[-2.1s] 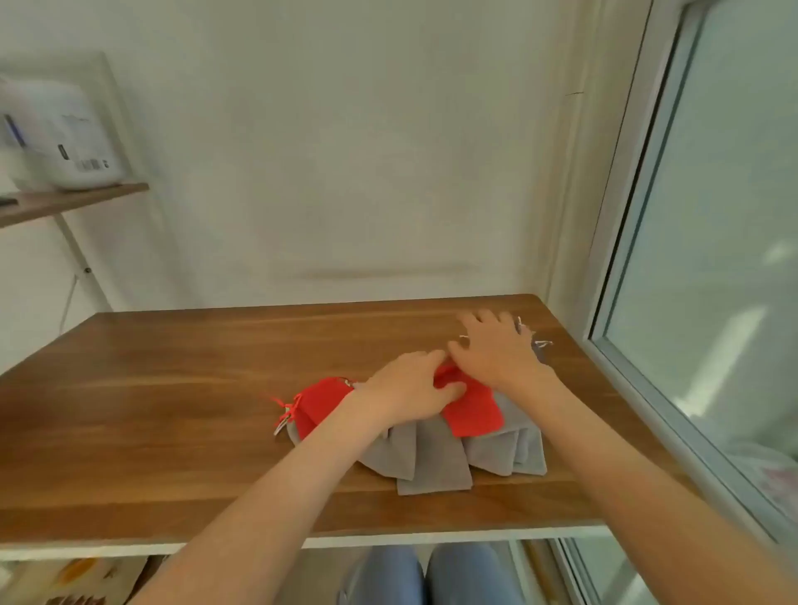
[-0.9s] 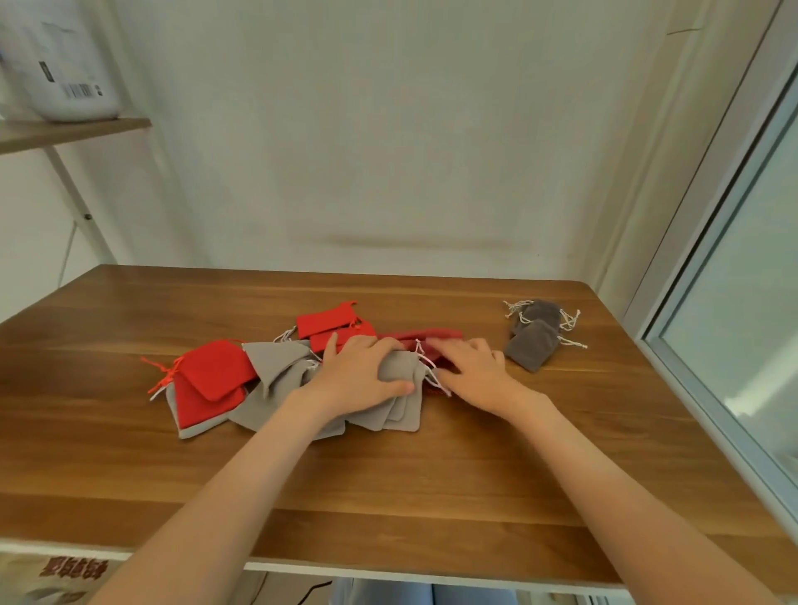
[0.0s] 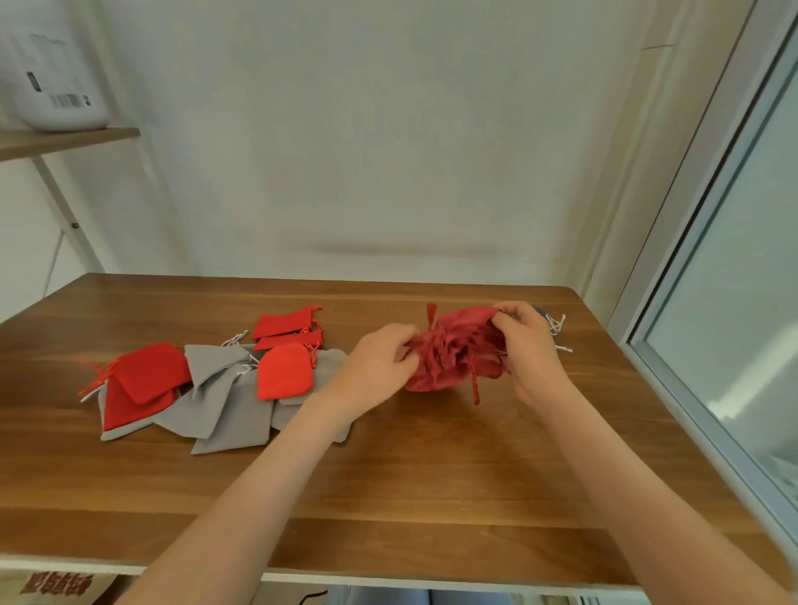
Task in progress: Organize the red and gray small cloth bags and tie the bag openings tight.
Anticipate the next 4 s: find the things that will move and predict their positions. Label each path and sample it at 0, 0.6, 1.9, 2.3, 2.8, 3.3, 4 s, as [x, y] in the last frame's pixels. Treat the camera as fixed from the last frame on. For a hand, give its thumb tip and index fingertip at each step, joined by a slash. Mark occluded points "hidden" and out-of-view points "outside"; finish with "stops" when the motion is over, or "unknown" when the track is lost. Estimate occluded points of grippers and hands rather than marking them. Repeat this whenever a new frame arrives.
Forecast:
burgundy satin drawstring bags: [456, 351] [433, 401] [432, 324] [425, 316] stops
small dark gray pouch: [522, 346] [522, 346] [513, 349] [456, 369] [434, 372] [453, 353] [420, 392]
left hand: [421, 348]/[432, 335] [415, 317]/[423, 344] [436, 334]/[433, 311] [444, 348]/[445, 332] [412, 338]/[410, 365] [406, 340]/[404, 369] [420, 337]/[412, 351]
right hand: [494, 314]/[487, 312] [449, 357]/[448, 346] [528, 335]/[540, 324] [454, 340]/[444, 336] [444, 343]/[434, 335] [467, 333]/[455, 315] [416, 359]/[429, 365]

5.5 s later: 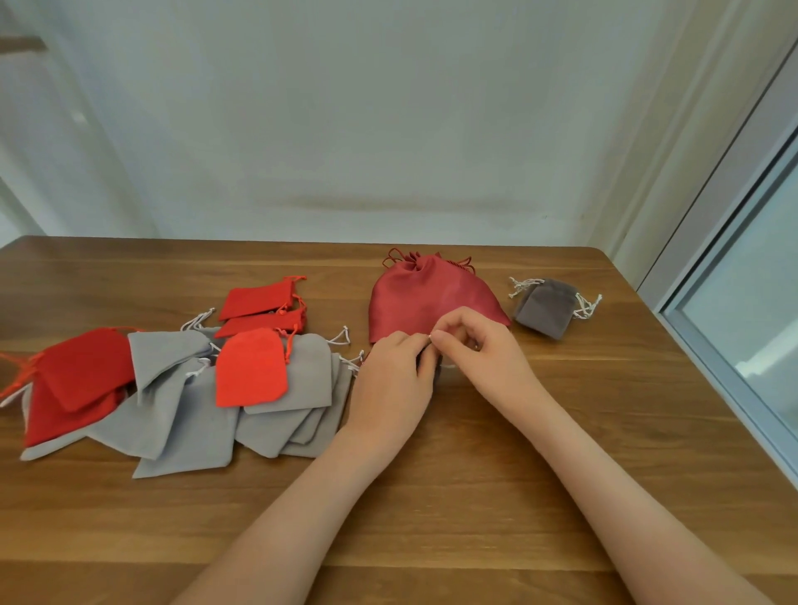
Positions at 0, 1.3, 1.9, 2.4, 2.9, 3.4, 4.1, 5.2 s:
small dark gray pouch: [435, 367] [441, 390] [428, 377] [427, 385] [447, 364] [434, 371] [440, 381] [441, 381]
left hand: [429, 341]/[435, 351] [426, 336]/[445, 340] [416, 320]/[434, 327] [433, 323]/[451, 314] [417, 320]/[424, 319] [415, 322]/[425, 321] [428, 327]/[436, 333] [433, 327]/[446, 327]
right hand: [433, 333]/[429, 338] [433, 332]/[431, 338] [434, 340]/[435, 364] [449, 324]/[467, 357] [443, 325]/[428, 324] [439, 334]/[423, 327] [435, 334]/[429, 319] [440, 331]/[432, 317]

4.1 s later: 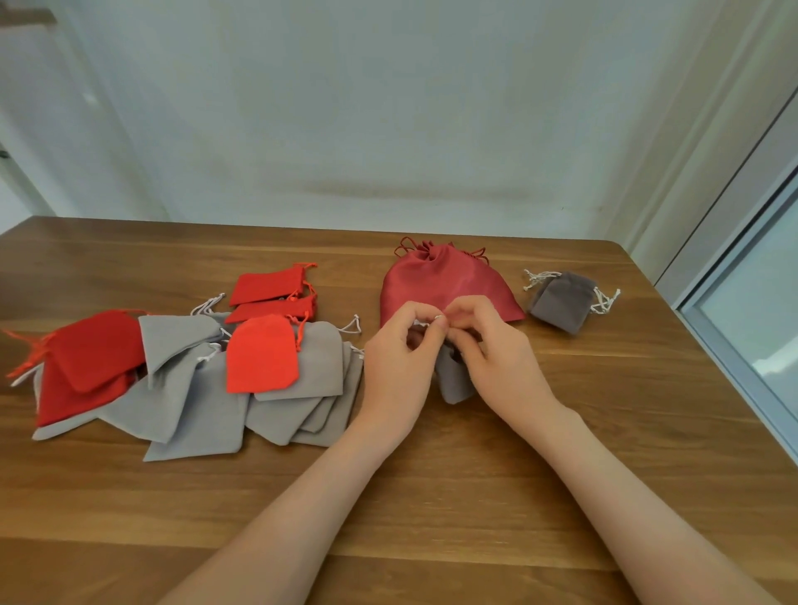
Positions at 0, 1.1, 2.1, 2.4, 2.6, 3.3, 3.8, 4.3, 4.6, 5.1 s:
small dark gray pouch: [454, 373] [455, 373] [450, 362] [446, 364] [452, 371] [482, 376] [483, 372] [478, 379] [468, 384] [455, 374]
left hand: [443, 318]/[451, 324] [448, 318]/[462, 318] [441, 303]/[455, 300] [438, 307]/[449, 304] [447, 311]/[459, 309] [456, 340]/[460, 340] [455, 335]/[462, 332] [454, 344]/[456, 342] [448, 343]/[450, 334] [422, 327]/[426, 341]
right hand: [450, 325]/[444, 309] [455, 322]/[447, 307] [447, 315]/[438, 314] [441, 321]/[435, 317] [443, 326]/[430, 327] [456, 339]/[452, 347] [459, 330]/[452, 336] [458, 337]/[453, 342] [454, 339]/[450, 341] [457, 313]/[447, 331]

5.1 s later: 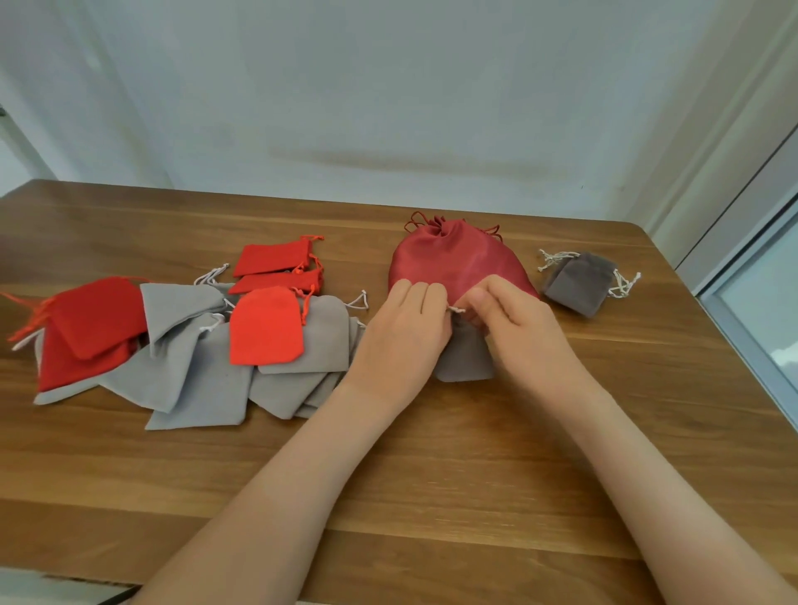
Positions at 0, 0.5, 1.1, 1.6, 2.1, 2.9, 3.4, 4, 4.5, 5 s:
small dark gray pouch: [465, 353] [474, 360] [469, 364] [466, 357] [466, 352] [484, 350] [469, 307] stops
small dark gray pouch: [580, 283] [580, 283] [580, 283] [580, 283] [580, 283] [586, 275] [585, 285] [483, 279] [472, 311] [486, 314]
left hand: [433, 304]/[436, 318] [456, 302]/[447, 316] [459, 305]/[449, 322] [458, 304]/[455, 300] [447, 294]/[449, 305] [462, 306]/[455, 314] [452, 263]/[439, 261] [434, 259]/[455, 281] [454, 283]/[466, 299] [432, 275]/[418, 324]
right hand: [470, 290]/[459, 309] [474, 307]/[463, 309] [472, 313]/[462, 314] [472, 310]/[466, 311] [471, 304]/[469, 306] [540, 302]/[560, 256] [619, 271]/[613, 259] [500, 291]/[498, 252] [498, 280]/[482, 256] [524, 283]/[520, 277]

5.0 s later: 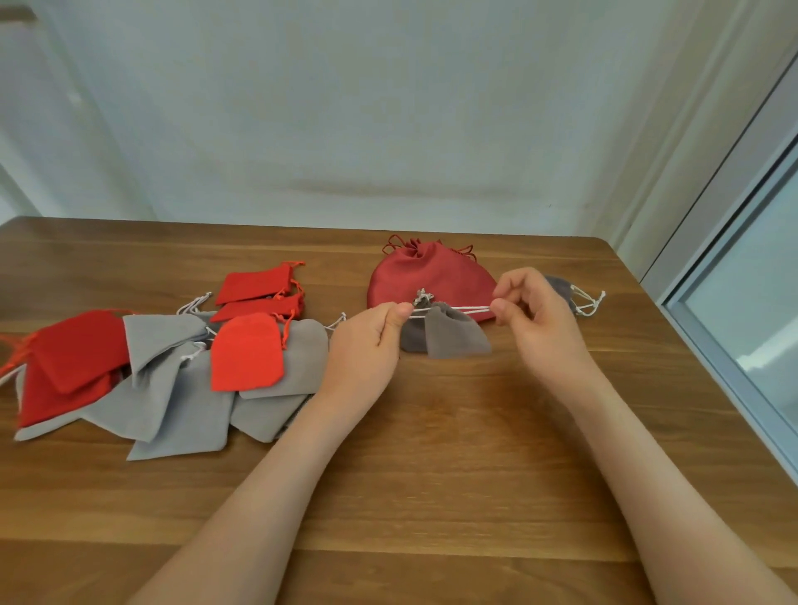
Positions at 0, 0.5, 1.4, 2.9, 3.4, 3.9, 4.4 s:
small dark gray pouch: [455, 332] [461, 372] [442, 354] [428, 356] [428, 379] [443, 380] [443, 381]
left hand: [404, 296]/[394, 343] [423, 316]/[412, 346] [433, 311]/[436, 320] [429, 303]/[448, 299] [434, 313]/[453, 303] [424, 317]/[438, 316] [446, 328]/[450, 324]
right hand: [493, 300]/[488, 295] [476, 326]/[436, 308] [441, 310]/[432, 309] [433, 328]/[421, 322] [460, 328]/[468, 353] [446, 327]/[428, 327] [446, 337]/[430, 327]

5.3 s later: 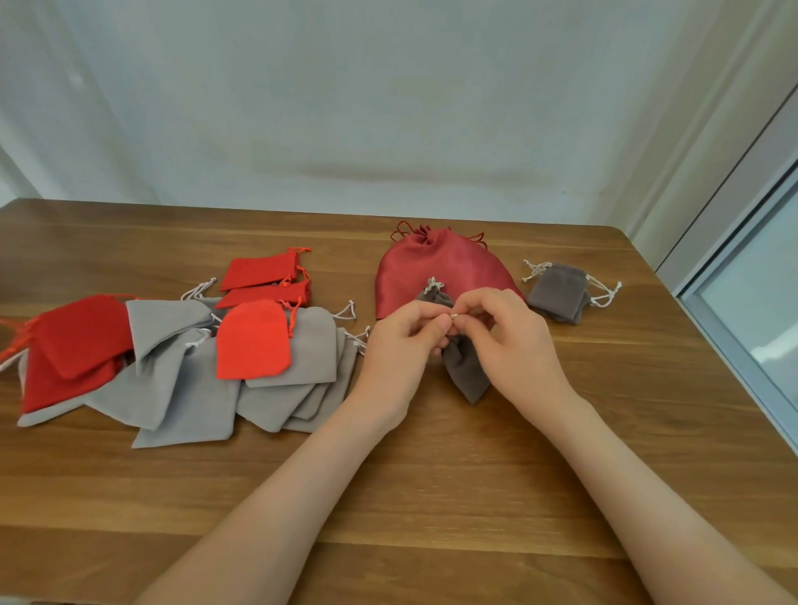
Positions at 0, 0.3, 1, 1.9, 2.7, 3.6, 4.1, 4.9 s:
small dark gray pouch: [466, 369] [454, 370] [443, 363] [474, 378] [466, 374] [472, 381] [453, 366] [440, 351]
left hand: [446, 319]/[461, 312] [440, 313]/[454, 310] [442, 295]/[453, 295] [457, 335]/[457, 340] [436, 331]/[449, 304] [452, 324]/[457, 308] [442, 305]/[440, 306] [448, 316]/[423, 296]
right hand: [457, 316]/[449, 312] [452, 315]/[453, 294] [448, 311]/[438, 316] [458, 327]/[451, 336] [458, 312]/[448, 330] [460, 325]/[450, 328] [458, 315]/[449, 321] [472, 300]/[462, 283]

